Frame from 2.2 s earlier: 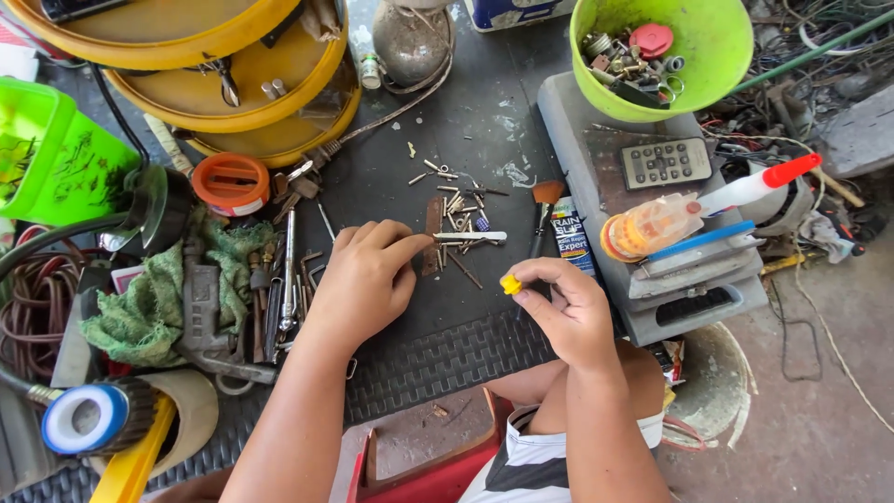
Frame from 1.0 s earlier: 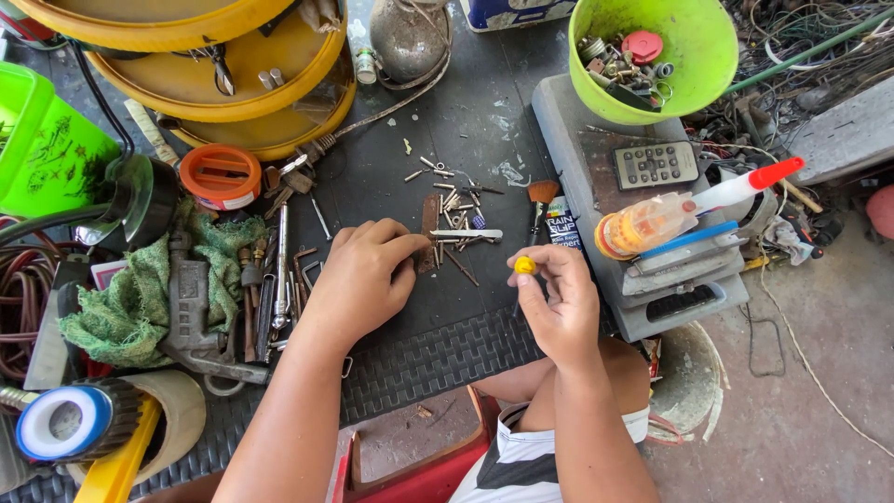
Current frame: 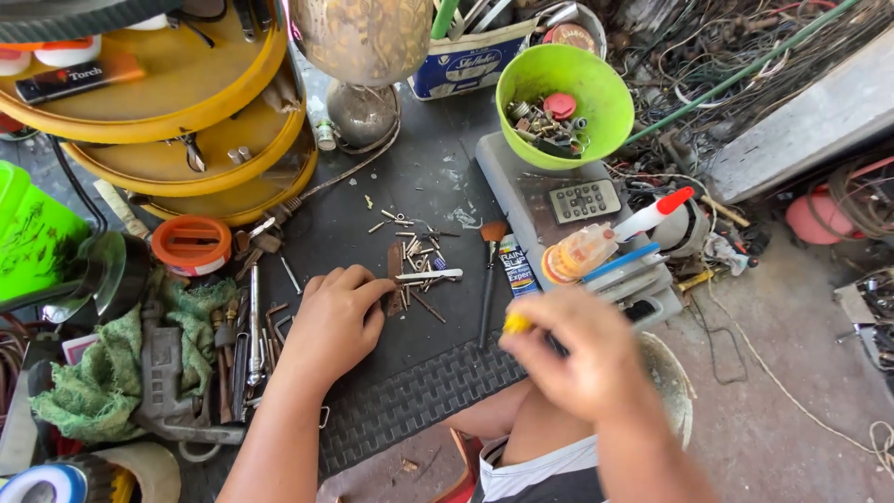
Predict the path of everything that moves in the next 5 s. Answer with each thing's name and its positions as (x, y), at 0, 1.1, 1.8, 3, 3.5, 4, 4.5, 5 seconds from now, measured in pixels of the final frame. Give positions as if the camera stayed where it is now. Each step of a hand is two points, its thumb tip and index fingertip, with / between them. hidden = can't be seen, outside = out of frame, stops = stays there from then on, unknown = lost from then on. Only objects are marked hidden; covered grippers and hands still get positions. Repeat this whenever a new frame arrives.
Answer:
small yellow plastic connector: (515, 323) (553, 128) stops
flat silver tweezers: (429, 275) (424, 278) (417, 290) (451, 273) (454, 276) hidden hidden hidden
left hand: (376, 302)/(392, 287) (381, 297)/(385, 281) (413, 297)/(411, 292) (381, 287)/(391, 280) (392, 299)/(396, 292) (394, 297)/(395, 295) (399, 290)/(394, 292) (383, 287)/(384, 277)
right hand: (505, 334)/(511, 320) (452, 269)/(448, 264) (430, 285)/(422, 289) (473, 289)/(474, 291) (473, 290)/(471, 290) (343, 87)/(350, 106) (276, 26)/(309, 61) (413, 205)/(404, 207)

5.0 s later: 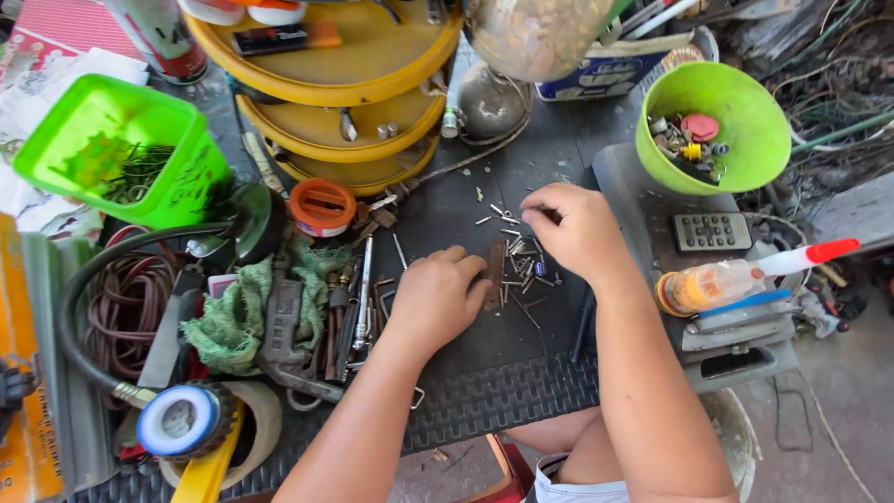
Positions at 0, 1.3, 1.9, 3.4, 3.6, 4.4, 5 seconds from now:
rusty flat metal strip: (494, 272) (489, 262) (486, 251) (760, 350) (790, 320) (743, 293) (743, 293)
black-handled brush with orange bristles: (584, 319) (584, 319) (584, 319) (584, 319) (584, 319) (584, 319) (592, 263)
left hand: (484, 282)/(483, 272) (469, 289)/(477, 259) (456, 256)/(457, 218) (476, 275)/(477, 245) (478, 276)/(477, 246) (484, 284)/(489, 264) (464, 269)/(471, 257)
right hand: (531, 207)/(521, 206) (508, 263)/(501, 242) (510, 250)/(506, 247) (803, 370)/(806, 361) (814, 325)/(801, 321) (611, 344)/(589, 332) (598, 307)/(592, 298)

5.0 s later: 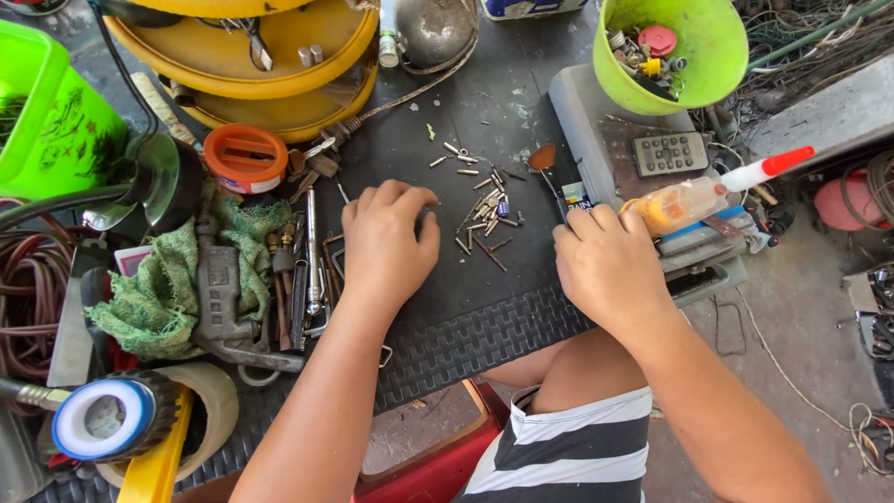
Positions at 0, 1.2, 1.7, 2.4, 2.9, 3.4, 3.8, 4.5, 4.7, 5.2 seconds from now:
orange round bit holder: (645, 217) (653, 218) (568, 284) (568, 284) (508, 266) (400, 177) (413, 184) (405, 194) stops
clear plastic cover: (690, 201) (702, 199) (541, 166) (598, 245) (538, 215) (503, 97) (507, 115) (511, 114) (501, 75) (501, 75)
black-handled brush with orange bristles: (559, 200) (561, 165) stops
small metal rotary bit: hidden (444, 224) (444, 224) (444, 224) (444, 224) (444, 224) (444, 224) (406, 173) (391, 153) (401, 186)
left hand: (427, 218)/(433, 205) (434, 226)/(432, 225) (433, 233)/(449, 191) (517, 321)/(517, 255) (514, 292)/(501, 252) (410, 190)/(376, 169) (425, 204)/(411, 156) (442, 206)/(448, 205) (377, 157)/(384, 121) (391, 180)/(401, 172)
right hand: (567, 245)/(561, 236) (660, 216)/(721, 182) (524, 184)/(544, 134) (597, 249)/(634, 229) (554, 216)/(569, 196) (504, 99)/(507, 70) (494, 128)/(504, 78) (510, 125)/(512, 107) (487, 206)/(481, 204) (470, 233)/(464, 246)

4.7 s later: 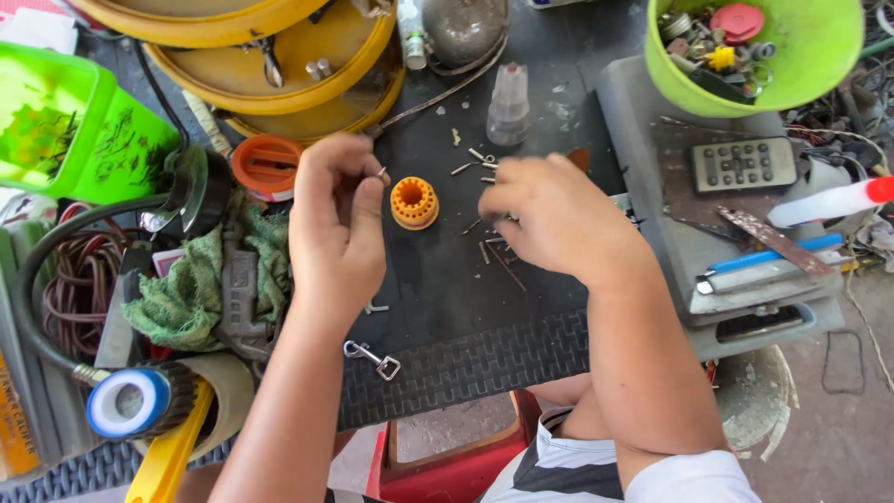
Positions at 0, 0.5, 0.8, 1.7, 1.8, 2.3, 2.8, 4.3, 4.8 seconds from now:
small metal rotary bit: (381, 172) (403, 201) hidden hidden hidden hidden hidden hidden hidden
left hand: (363, 178)/(364, 143) (391, 196)/(398, 188) (394, 197)/(404, 196) (396, 197)/(403, 178) (397, 196)/(403, 176) (404, 204)/(408, 193) (406, 205)/(412, 200) (402, 213)/(421, 203) (408, 209)/(418, 197)
right hand: (500, 222)/(493, 220) (483, 249)/(476, 262) (482, 249)/(475, 254) (425, 191)/(415, 183) (420, 193)/(411, 190) (411, 192)/(405, 201) (406, 191)/(404, 196) (512, 192)/(497, 194) (504, 223)/(496, 224)

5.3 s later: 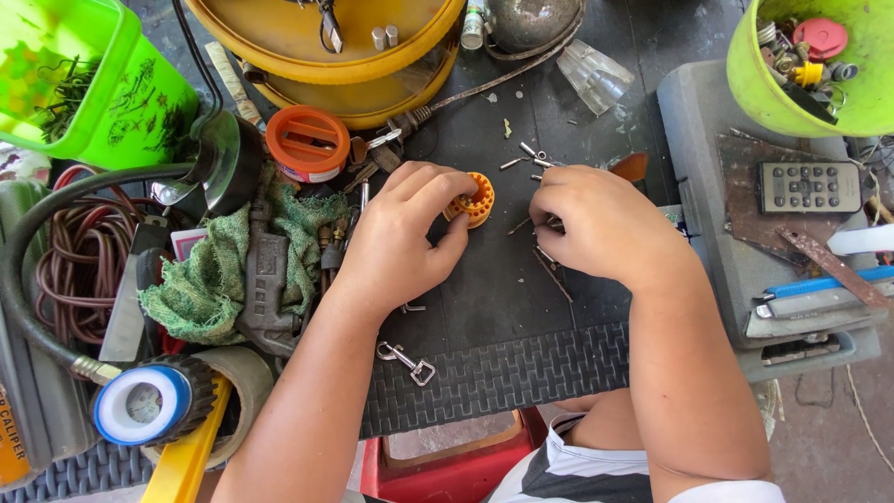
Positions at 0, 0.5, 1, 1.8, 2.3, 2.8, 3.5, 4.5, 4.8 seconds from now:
small metal rotary bit: (510, 163) (510, 163) (510, 163) (510, 163) (510, 163) (510, 163) (510, 163) (516, 173) (488, 187)
left hand: (455, 213)/(479, 188) (465, 216)/(476, 185) (463, 216)/(472, 185) (464, 218)/(473, 186) (466, 219)/(476, 185) (464, 220)/(475, 185) (474, 215)/(485, 191) (463, 224)/(475, 182) (464, 224)/(471, 177)
right hand: (533, 227)/(536, 226) (495, 189)/(494, 199) (483, 193)/(477, 206) (484, 190)/(485, 218) (478, 187)/(488, 213) (483, 192)/(488, 216) (557, 139)/(538, 140) (530, 174)/(526, 174) (507, 183)/(490, 190)

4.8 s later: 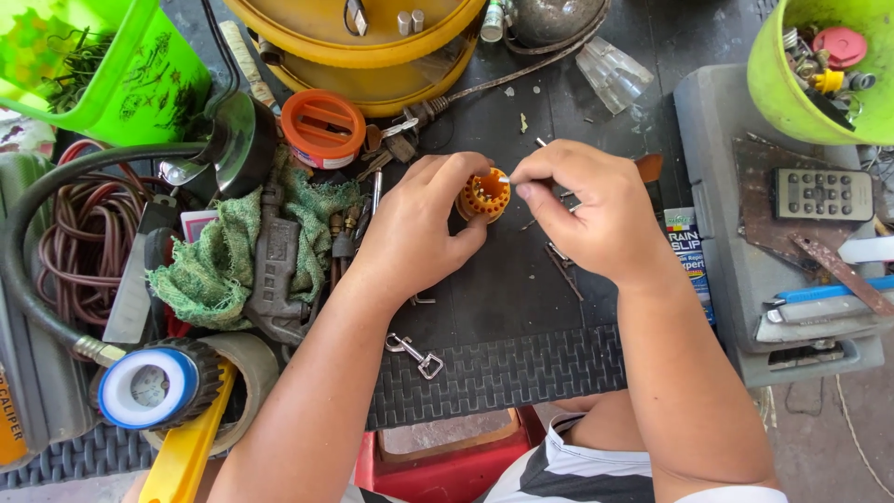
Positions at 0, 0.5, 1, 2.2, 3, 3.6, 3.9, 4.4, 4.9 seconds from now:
orange round bit holder: (483, 194) (482, 195) (478, 196) (486, 218) (484, 203) (479, 183) (482, 195) (491, 202) (492, 201)
small metal rotary bit: (506, 180) (496, 198) (489, 210) hidden hidden hidden hidden hidden hidden
small metal rotary bit: hidden hidden hidden hidden hidden hidden (532, 157) (503, 191) (503, 212)
left hand: (477, 218)/(487, 169) (480, 219)/(488, 169) (480, 221)/(487, 169) (491, 238)/(517, 177) (505, 212)/(484, 176) (493, 195)/(471, 149) (492, 222)/(480, 158) (492, 232)/(489, 172) (493, 234)/(488, 172)
right hand: (524, 177)/(507, 184) (513, 195)/(499, 200) (498, 195)/(486, 206) (523, 142)/(480, 167) (517, 141)/(486, 177) (522, 133)/(493, 167) (536, 176)/(511, 145) (515, 189)/(510, 184) (512, 203)/(507, 208)

